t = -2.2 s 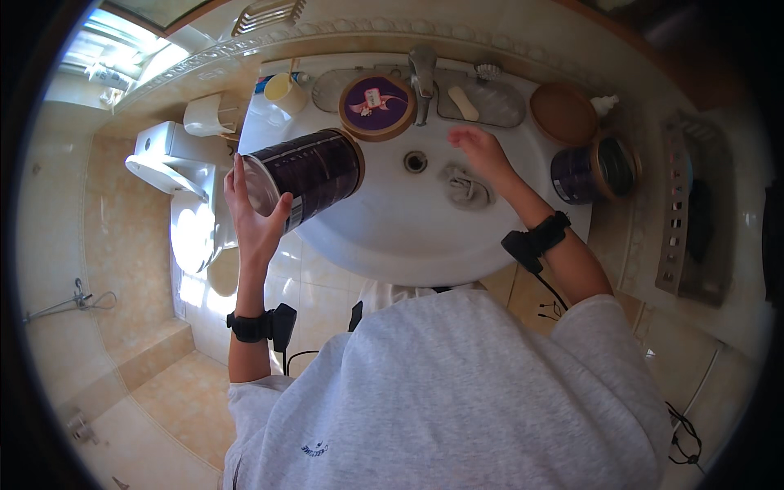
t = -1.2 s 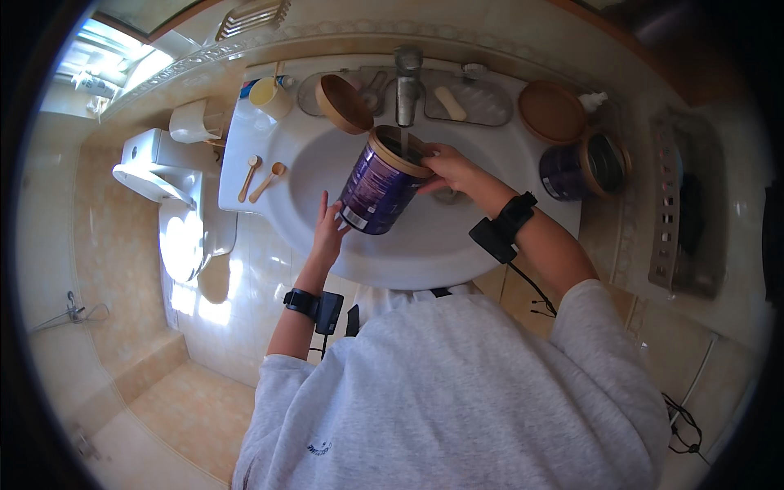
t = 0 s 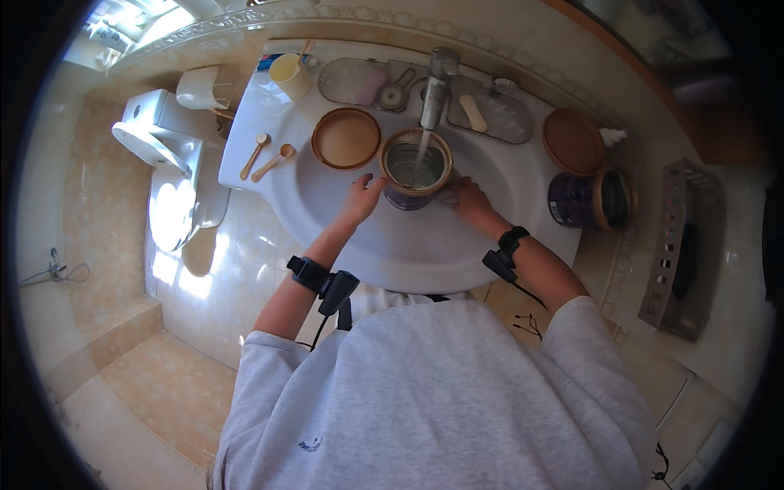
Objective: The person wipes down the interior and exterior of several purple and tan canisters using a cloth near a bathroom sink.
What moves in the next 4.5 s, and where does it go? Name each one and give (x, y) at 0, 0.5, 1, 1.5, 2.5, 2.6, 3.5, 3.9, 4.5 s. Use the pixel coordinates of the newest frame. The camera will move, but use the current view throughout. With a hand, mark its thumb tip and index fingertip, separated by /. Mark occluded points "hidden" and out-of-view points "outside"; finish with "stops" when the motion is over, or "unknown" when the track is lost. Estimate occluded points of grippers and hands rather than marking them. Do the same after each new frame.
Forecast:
light grey cloth: (451, 194) (442, 157) (423, 155) (411, 170) (419, 151) (455, 164) (424, 137) (404, 153) (436, 150)
left hand: (380, 177)/(370, 175) (419, 126)/(433, 139) (437, 145)/(428, 135) (418, 89)/(418, 107) (406, 128)/(419, 136) (437, 142)/(432, 136) (408, 85)/(421, 102) (376, 112)/(401, 121) (397, 142)/(403, 138)
right hand: (458, 202)/(453, 184) (465, 147)/(455, 132) (442, 112)/(416, 127) (420, 96)/(399, 106) (463, 138)/(439, 142) (467, 137)/(431, 138) (430, 106)/(414, 122) (440, 135)/(434, 141) (497, 129)/(488, 129)

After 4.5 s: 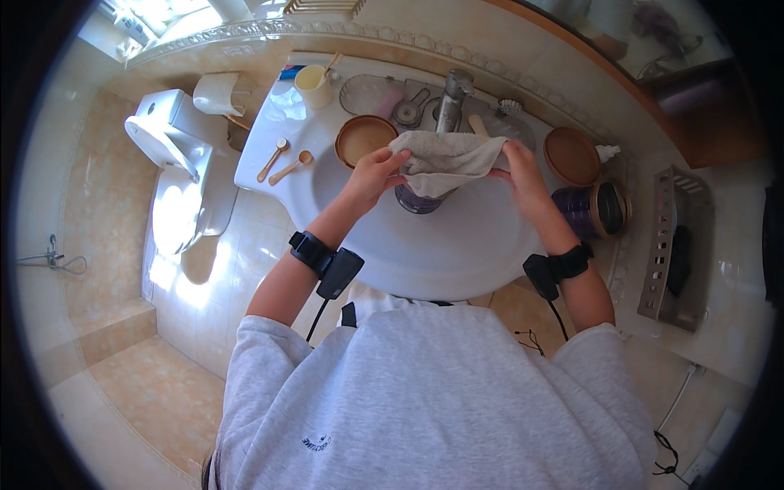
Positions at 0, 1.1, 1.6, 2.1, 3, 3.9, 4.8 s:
purple canister with hinged tan lid: (420, 196) (420, 196) (420, 196) (420, 196) (430, 178) stops
light grey cloth: (447, 159) (427, 172) stops
yellowish toothbrush: (332, 62) (332, 63) (329, 49) (443, 163) hidden hidden (433, 174)
left hand: (408, 155)/(413, 152) (332, 81)/(327, 69) (334, 62)/(338, 57) (411, 162)/(411, 159) (419, 183)/(425, 197) (420, 181)/(426, 188) (423, 172)/(427, 187)
right hand: (499, 144)/(491, 145) (475, 137)/(459, 109) (431, 97)/(422, 76) (468, 171)/(462, 166) (432, 184)/(431, 183) (439, 172)/(442, 170) (440, 172)/(439, 174)

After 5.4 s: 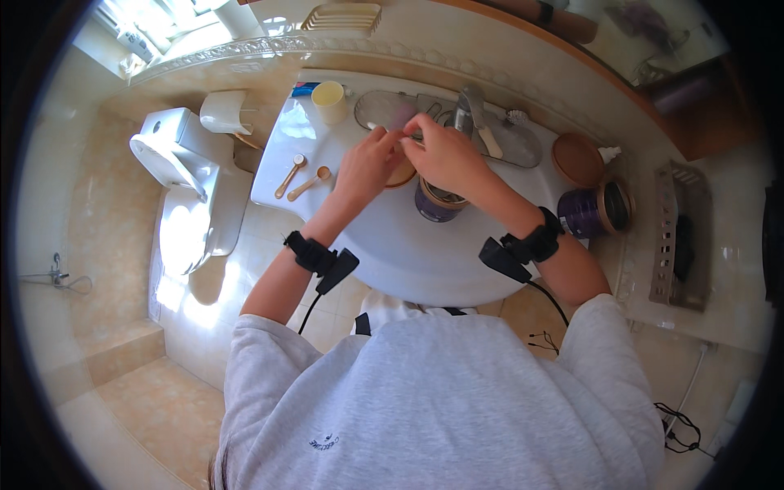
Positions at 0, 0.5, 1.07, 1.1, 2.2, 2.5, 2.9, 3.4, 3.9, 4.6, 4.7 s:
light grey cloth: (447, 183) (447, 183) (447, 183) (447, 183) (442, 192) (452, 168) (461, 128) (451, 159) (454, 162) (432, 155) (431, 160)
yellowish toothbrush: (407, 137) (321, 77) (327, 74) stops
left hand: (399, 148)/(401, 133) (330, 88)/(329, 86) (326, 99)/(319, 96) (326, 99)/(319, 96) (394, 143)/(394, 140) (424, 147)/(429, 160) (427, 133)/(446, 147) (425, 140)/(437, 145) (448, 151)/(449, 139) (430, 130)/(426, 149) (431, 133)/(425, 149)
right hand: (415, 142)/(420, 127) (496, 160)/(493, 145) (519, 184)/(514, 170) (519, 184)/(513, 172) (452, 195)/(449, 193) (470, 165)/(466, 158) (491, 117)/(483, 104) (476, 156)/(476, 153) (458, 133)/(444, 141) (434, 126)/(424, 142) (435, 132)/(423, 147)

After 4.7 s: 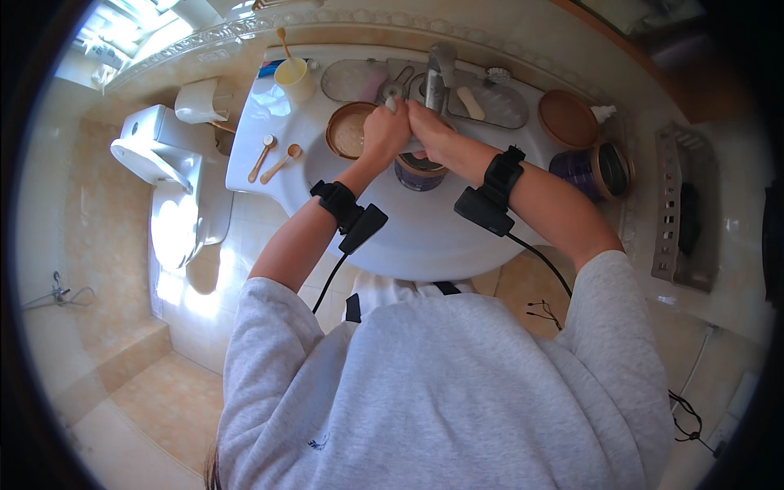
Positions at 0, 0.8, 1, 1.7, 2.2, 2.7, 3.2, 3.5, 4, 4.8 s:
purple canister with hinged tan lid: (420, 165) (425, 154) (416, 155) (397, 171) (370, 184) (353, 191) (349, 192) (348, 195) (341, 193) (349, 169)
light grey cloth: (405, 126) (480, 185) (478, 191) (446, 210) (436, 219) (415, 222) (421, 219) (429, 215) (446, 212) (456, 206)
left hand: (403, 97)/(400, 115) (422, 157)/(416, 166) (404, 164)/(405, 162) (334, 163)/(339, 176) (306, 183)/(356, 180) (292, 194)/(332, 191) (286, 195)/(322, 191) (288, 194)/(317, 192) (291, 189)/(296, 185) (328, 182)/(285, 119)
right hand: (407, 96)/(398, 113) (491, 163)/(485, 166) (486, 167)/(477, 169) (432, 173)/(427, 181) (413, 183)/(410, 193) (399, 182)/(389, 194) (406, 184)/(398, 195) (415, 184)/(409, 194) (435, 185)/(430, 192) (454, 176)/(445, 183)

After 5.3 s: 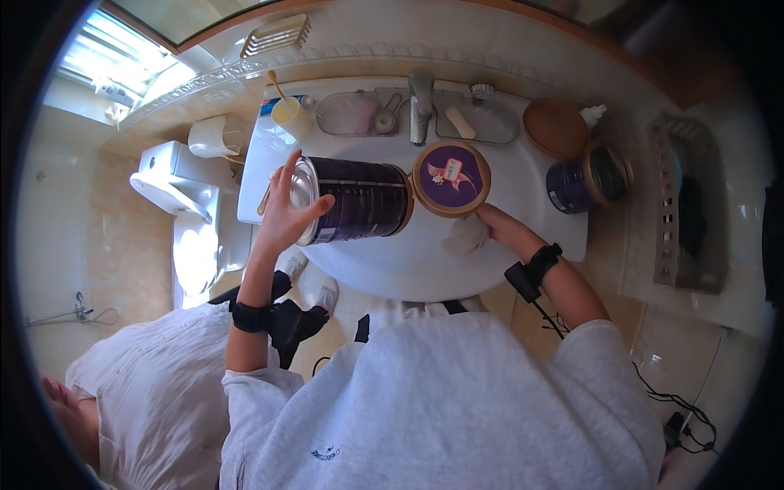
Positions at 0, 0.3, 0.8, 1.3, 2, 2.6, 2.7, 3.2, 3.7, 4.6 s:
purple canister with hinged tan lid: (349, 200) (355, 216) (350, 215) (339, 205) (349, 206) (349, 198) (352, 202) (385, 228) (433, 225) (414, 222)
light grey cloth: (466, 234) (464, 232) (450, 231) (466, 237) (470, 241) (460, 235) (453, 236) hidden hidden hidden
left hand: (331, 203)/(296, 154) (305, 195)/(310, 179) (294, 213)/(331, 206) (317, 215)/(288, 163) (331, 204)/(305, 153) (318, 191)/(302, 151) (313, 186)/(305, 154) (330, 189)/(367, 191) (370, 192)/(401, 196) (338, 207)/(367, 208)
right hand: (463, 199)/(453, 207) (463, 200)/(455, 205) (437, 194)/(430, 200) (453, 205)/(456, 206) (464, 200)/(462, 204) (459, 210)/(462, 205) (463, 212)/(468, 207) (426, 222)/(429, 199) (470, 224)/(467, 189) (451, 202)/(449, 176)

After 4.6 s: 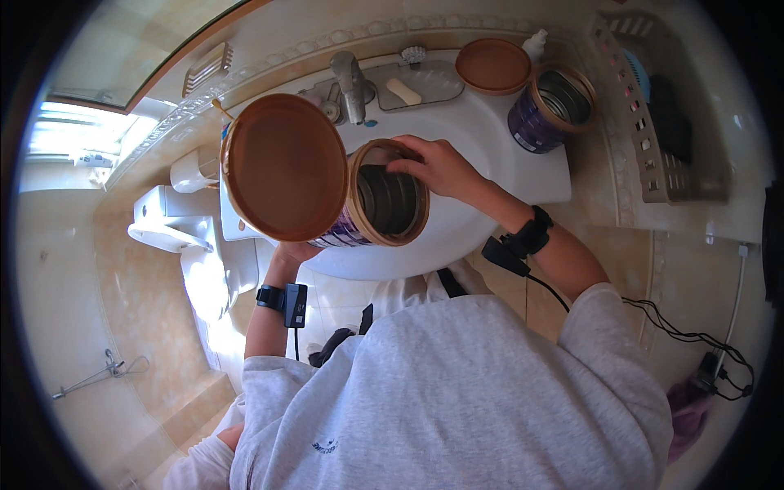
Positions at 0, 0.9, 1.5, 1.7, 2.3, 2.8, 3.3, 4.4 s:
purple canister with hinged tan lid: (370, 200) (306, 178) (318, 182) (321, 187) (331, 180) (338, 184) (319, 213) (474, 201)
left hand: (299, 205)/(329, 199) (303, 209)/(246, 150) (309, 202)/(259, 154) (308, 201)/(263, 160) (320, 191)/(271, 150) (326, 196)/(280, 159) (252, 224)/(277, 211) (416, 170)/(459, 189)
right hand: (392, 170)/(387, 144) (425, 173)/(414, 169) (415, 180)/(411, 169) (419, 186)/(414, 175) (419, 175)/(414, 168) (435, 175)/(430, 168) (470, 139)/(459, 120) (528, 121)/(479, 105)

